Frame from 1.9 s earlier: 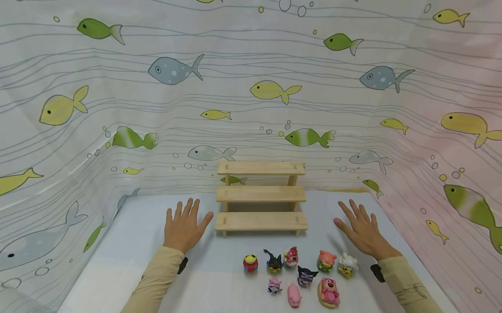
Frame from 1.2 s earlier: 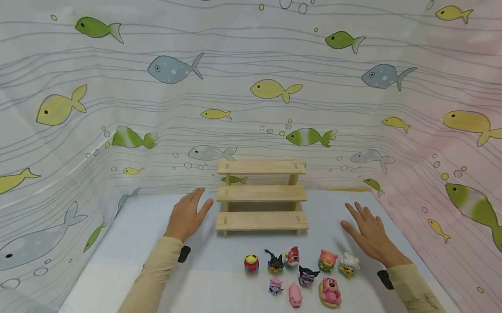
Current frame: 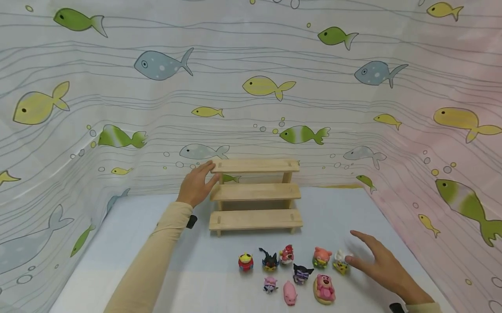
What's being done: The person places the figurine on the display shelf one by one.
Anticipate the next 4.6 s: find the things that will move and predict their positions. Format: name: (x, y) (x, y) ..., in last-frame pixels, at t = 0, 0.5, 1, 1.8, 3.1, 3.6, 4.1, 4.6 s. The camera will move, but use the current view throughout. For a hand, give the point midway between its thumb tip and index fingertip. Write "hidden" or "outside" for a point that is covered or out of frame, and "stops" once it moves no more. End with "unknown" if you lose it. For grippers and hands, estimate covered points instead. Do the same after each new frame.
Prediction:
white-hooded yellow figurine: (340, 262) (342, 260) (341, 261) (343, 255) (301, 201) (278, 183) (255, 167) (236, 158)
right hand: (345, 245) (337, 254) (336, 262) (337, 254) (296, 202) (273, 185) (249, 168) (229, 158)

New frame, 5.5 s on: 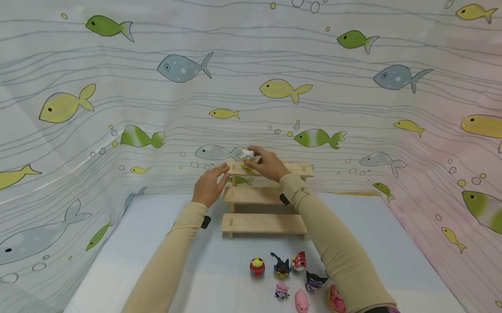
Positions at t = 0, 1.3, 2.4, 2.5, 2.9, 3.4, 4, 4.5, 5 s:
right hand: (241, 156) (260, 155) (291, 206) (295, 211) (313, 225) (324, 244) (333, 259) (331, 266) (330, 267)

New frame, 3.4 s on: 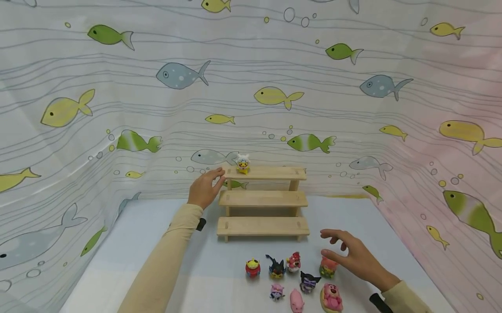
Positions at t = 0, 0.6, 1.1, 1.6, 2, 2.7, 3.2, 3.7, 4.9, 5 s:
pink-hooded green figurine: (328, 268) (328, 268) (329, 265) (328, 265) (325, 258) (313, 235) (296, 214) (281, 195) (267, 167) (267, 168)
right hand: (317, 243) (325, 258) (324, 265) (323, 266) (319, 259) (308, 236) (292, 215) (275, 195) (261, 164) (261, 164)

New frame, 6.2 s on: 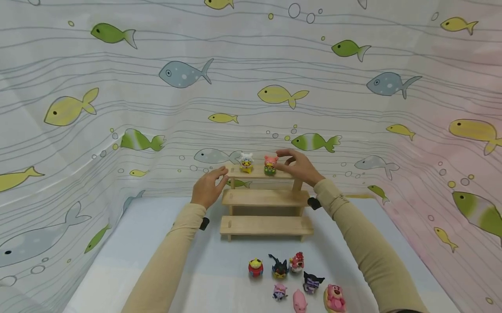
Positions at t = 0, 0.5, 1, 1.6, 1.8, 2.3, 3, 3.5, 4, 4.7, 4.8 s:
red and white figurine: (296, 263) (296, 263) (296, 263) (296, 263) (296, 263) (297, 263) (296, 262) (297, 257) (298, 247) (299, 217) (299, 213)
right hand: (272, 160) (280, 169) (291, 203) (296, 246) (296, 254) (294, 262) (293, 261) (294, 257) (295, 246) (297, 215) (297, 209)

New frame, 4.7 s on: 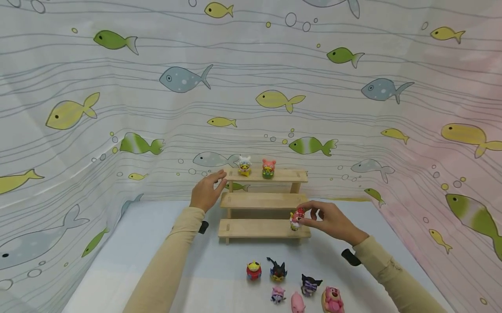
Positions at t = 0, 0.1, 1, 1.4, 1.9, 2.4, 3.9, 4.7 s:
red and white figurine: (296, 219) (296, 214) (288, 176) (285, 167) stops
left hand: (221, 177) (222, 177) (221, 177) (221, 177) (221, 177) (221, 177) (219, 182) (222, 203)
right hand: (294, 217) (295, 211) (286, 172) (284, 162) (284, 162) (285, 163) (305, 212) (305, 252)

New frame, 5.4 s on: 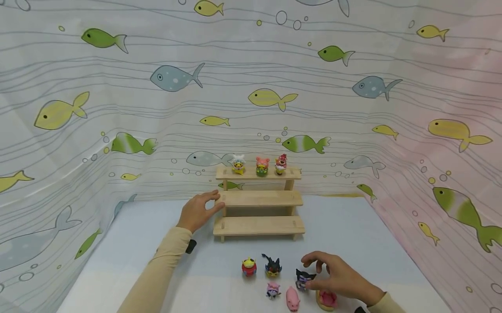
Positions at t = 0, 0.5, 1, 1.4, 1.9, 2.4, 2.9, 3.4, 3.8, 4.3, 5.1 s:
black and purple Kuromi figurine: (304, 280) (304, 279) (303, 280) (303, 277) (302, 274) (301, 260) (296, 245) (284, 228) (277, 218) (259, 208) (241, 193)
right hand: (300, 274) (300, 280) (297, 282) (295, 279) (296, 276) (295, 262) (289, 246) (277, 229) (270, 218) (253, 209) (234, 192)

